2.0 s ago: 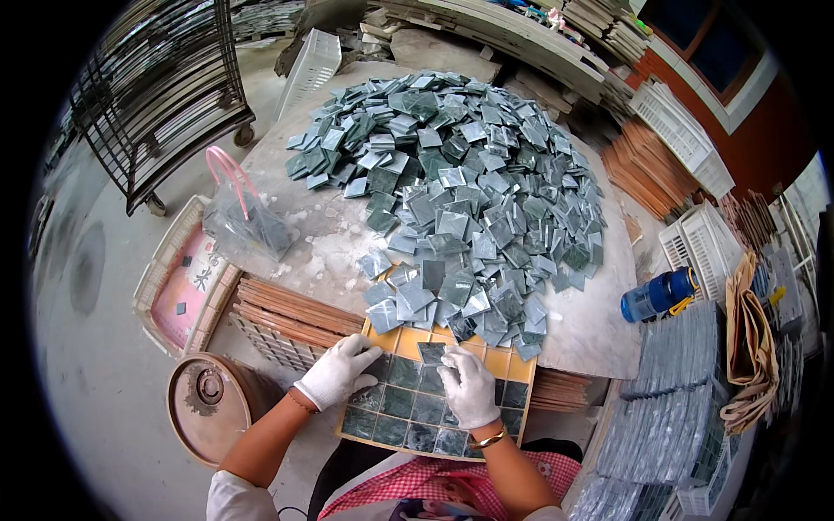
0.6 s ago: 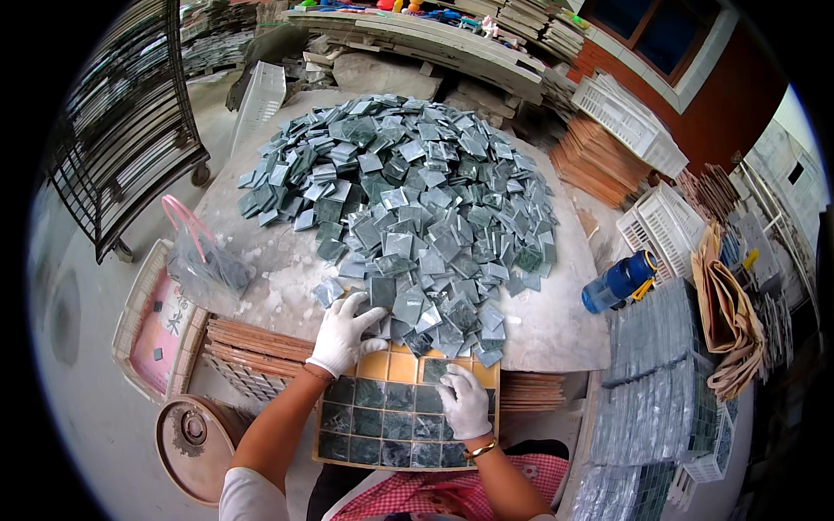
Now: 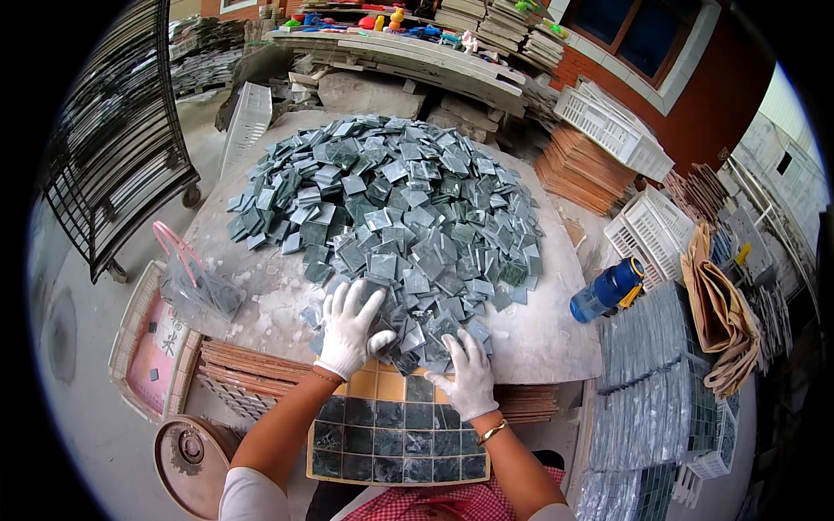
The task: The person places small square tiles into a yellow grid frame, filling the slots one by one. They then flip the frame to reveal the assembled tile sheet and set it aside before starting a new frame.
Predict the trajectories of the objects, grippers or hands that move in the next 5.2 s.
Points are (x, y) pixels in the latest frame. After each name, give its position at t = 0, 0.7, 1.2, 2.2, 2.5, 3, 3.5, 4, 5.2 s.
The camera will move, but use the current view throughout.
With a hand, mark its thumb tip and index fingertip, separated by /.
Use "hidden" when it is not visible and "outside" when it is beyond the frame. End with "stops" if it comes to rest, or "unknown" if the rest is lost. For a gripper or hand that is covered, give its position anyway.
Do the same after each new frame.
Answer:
dark green square tile: hidden hidden (453, 371) (446, 390) stops
gray-green square tile: hidden hidden (381, 348) (385, 347) (376, 352) (359, 384) stops
gray-green square tile: hidden hidden (442, 353) (443, 353) (463, 358) (472, 396) stops
blue-gray square tile: hidden (323, 346) (323, 346) (323, 346) (323, 346) (323, 346) (323, 346) (325, 348) (331, 380)
left hand: (397, 340)/(384, 299) (408, 374)/(397, 341) (381, 408)/(389, 379) (392, 369)/(376, 337) (376, 367)/(368, 337) (355, 391)/(354, 370) (354, 401)/(354, 373) (333, 366)/(317, 330) (311, 382)/(309, 348)
right hand: (428, 373)/(441, 344) (435, 358)/(456, 328) (445, 385)/(454, 352) (434, 371)/(458, 350) (459, 360)/(466, 349) (475, 407)/(477, 388) (468, 390)/(488, 367) (469, 383)/(488, 358) (485, 416)/(485, 394)

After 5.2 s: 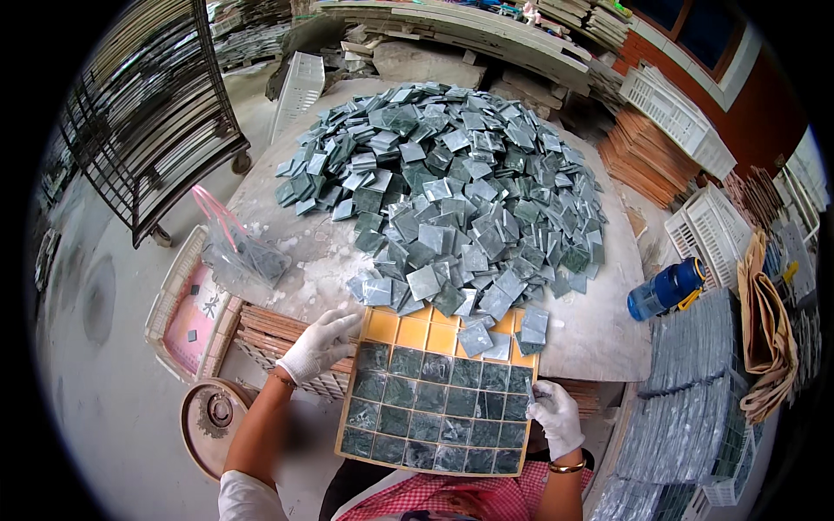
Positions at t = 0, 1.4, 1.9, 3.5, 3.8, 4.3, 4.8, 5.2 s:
yellow grid frame: (440, 393) (440, 393) (440, 393) (440, 393) (440, 393) (440, 393) (435, 392) (434, 414)
light gray square tile: (496, 346) (496, 346) (496, 346) (475, 406) (505, 387) (505, 356) (505, 394) (505, 394)
light gray square tile: (474, 339) (467, 336) (446, 344) (438, 336) (429, 368) stops
left hand: (353, 355)/(355, 320) (458, 353)/(459, 318) (436, 360)/(446, 328) (456, 375)/(466, 349) (465, 387)/(470, 353) (376, 356)/(368, 330) (360, 372)/(346, 344) (360, 367)/(331, 332)
right hand: (528, 409)/(532, 385) (471, 399)/(479, 364) (491, 336)/(498, 332) (463, 417)/(472, 384) (484, 396)/(500, 368) (488, 356)/(492, 331) (497, 420)/(522, 405) (515, 405)/(541, 386)

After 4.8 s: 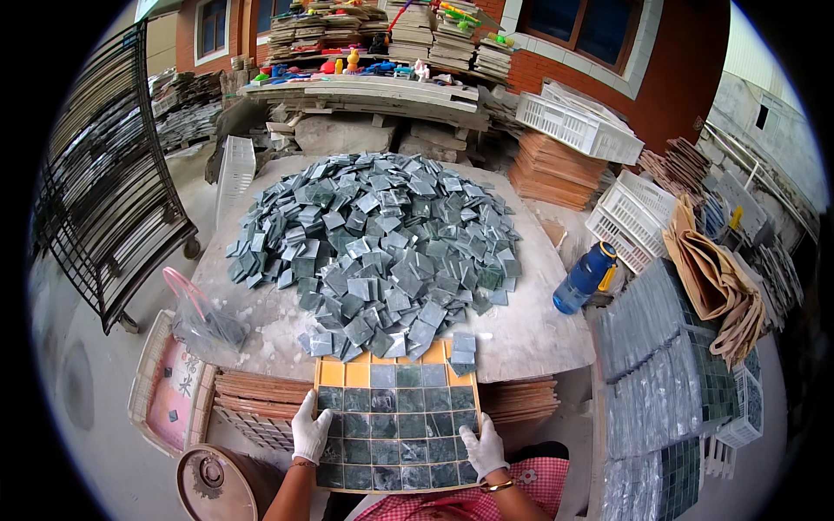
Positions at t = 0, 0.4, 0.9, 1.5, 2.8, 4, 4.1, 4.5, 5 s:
yellow grid frame: (396, 419) (399, 437) stops
left hand: (328, 413)/(311, 393) (327, 408)/(296, 383) (367, 342)/(338, 310) (433, 411)/(435, 386) (441, 411)/(437, 387) (474, 457)/(460, 422) (475, 456)/(461, 420) (439, 465)/(429, 435) (402, 438)/(391, 414)
right hand: (460, 433)/(483, 417) (473, 416)/(493, 395) (457, 365)/(472, 340) (463, 382)/(463, 363) (460, 352)/(473, 335) (461, 399)/(463, 381) (462, 396)/(465, 380) (467, 414)/(464, 400) (467, 410)/(465, 398)

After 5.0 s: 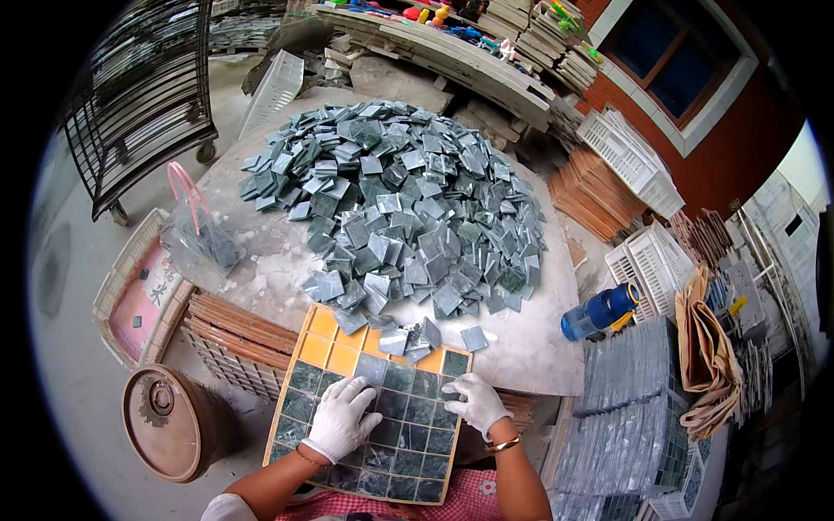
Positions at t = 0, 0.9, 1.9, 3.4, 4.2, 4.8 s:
left hand: (378, 417)/(374, 390) (413, 351)/(422, 330) (359, 370)/(360, 354) (355, 416)/(353, 402) stops
right hand: (449, 405)/(450, 391) (452, 350)/(449, 337) (408, 365)/(421, 337) (375, 392)/(380, 375) (406, 325)/(407, 312) (390, 352)/(395, 327)

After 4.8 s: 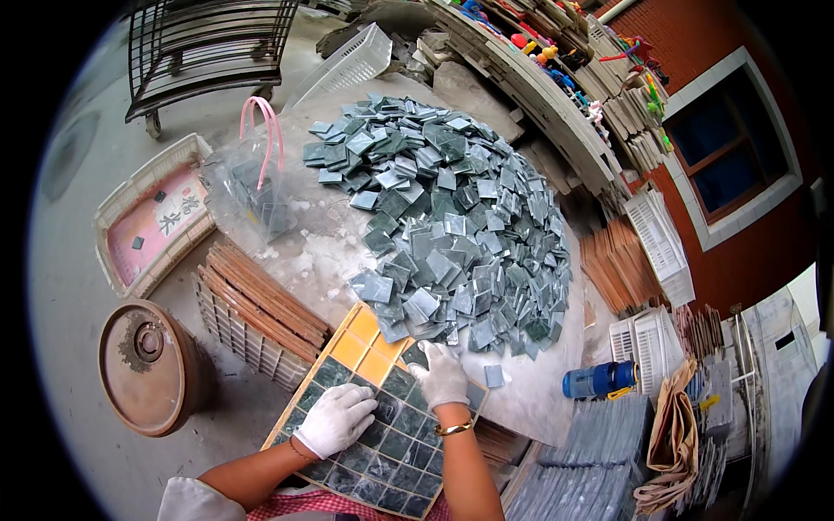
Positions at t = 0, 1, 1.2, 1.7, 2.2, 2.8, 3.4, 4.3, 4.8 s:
dark gray square tile: hidden hidden hidden hidden (381, 325) (354, 337) (326, 350) (317, 367) (339, 376)
green square tile: hidden hidden hidden hidden hidden (390, 315) (365, 324) stops
left hand: (373, 420)/(376, 406) (361, 419)/(364, 404) (331, 407)/(332, 392) (332, 405)/(331, 390) (330, 401)/(330, 388) (370, 365)/(366, 331) (315, 342)/(327, 339) (308, 369)/(318, 357) (335, 384)/(339, 365)
right hand: (411, 366)/(423, 343) (407, 340)/(413, 330) (400, 356)/(401, 345) (383, 346)/(394, 326) (393, 319)/(397, 312) (398, 303)/(404, 295) (366, 332)/(376, 310) (372, 334)/(389, 313) (357, 335)/(366, 309)

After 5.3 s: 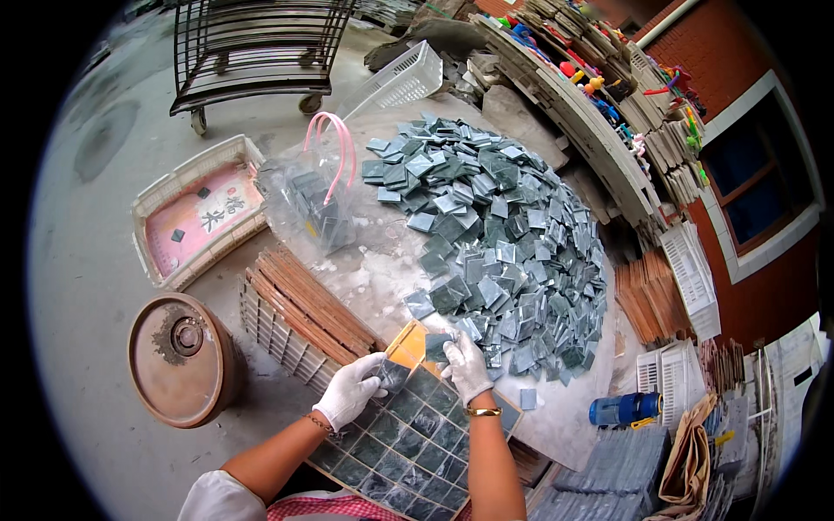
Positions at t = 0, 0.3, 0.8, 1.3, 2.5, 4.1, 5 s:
dark gray square tile: (392, 376) (405, 363) hidden hidden (396, 366) hidden hidden
green square tile: (439, 348) (441, 376) (443, 402) (427, 393) (440, 344) hidden hidden
left hand: (379, 382)/(385, 356) (389, 366)/(397, 343) (393, 378)/(411, 350) (409, 389)/(410, 349) (335, 352)/(336, 333) (425, 373)/(433, 333) (358, 364)/(352, 324)
right hand: (445, 343)/(442, 331) (450, 373)/(450, 355) (454, 402)/(454, 385) (437, 396)/(442, 374) (432, 360)/(445, 354) (479, 393)/(493, 376) (351, 367)/(385, 334)

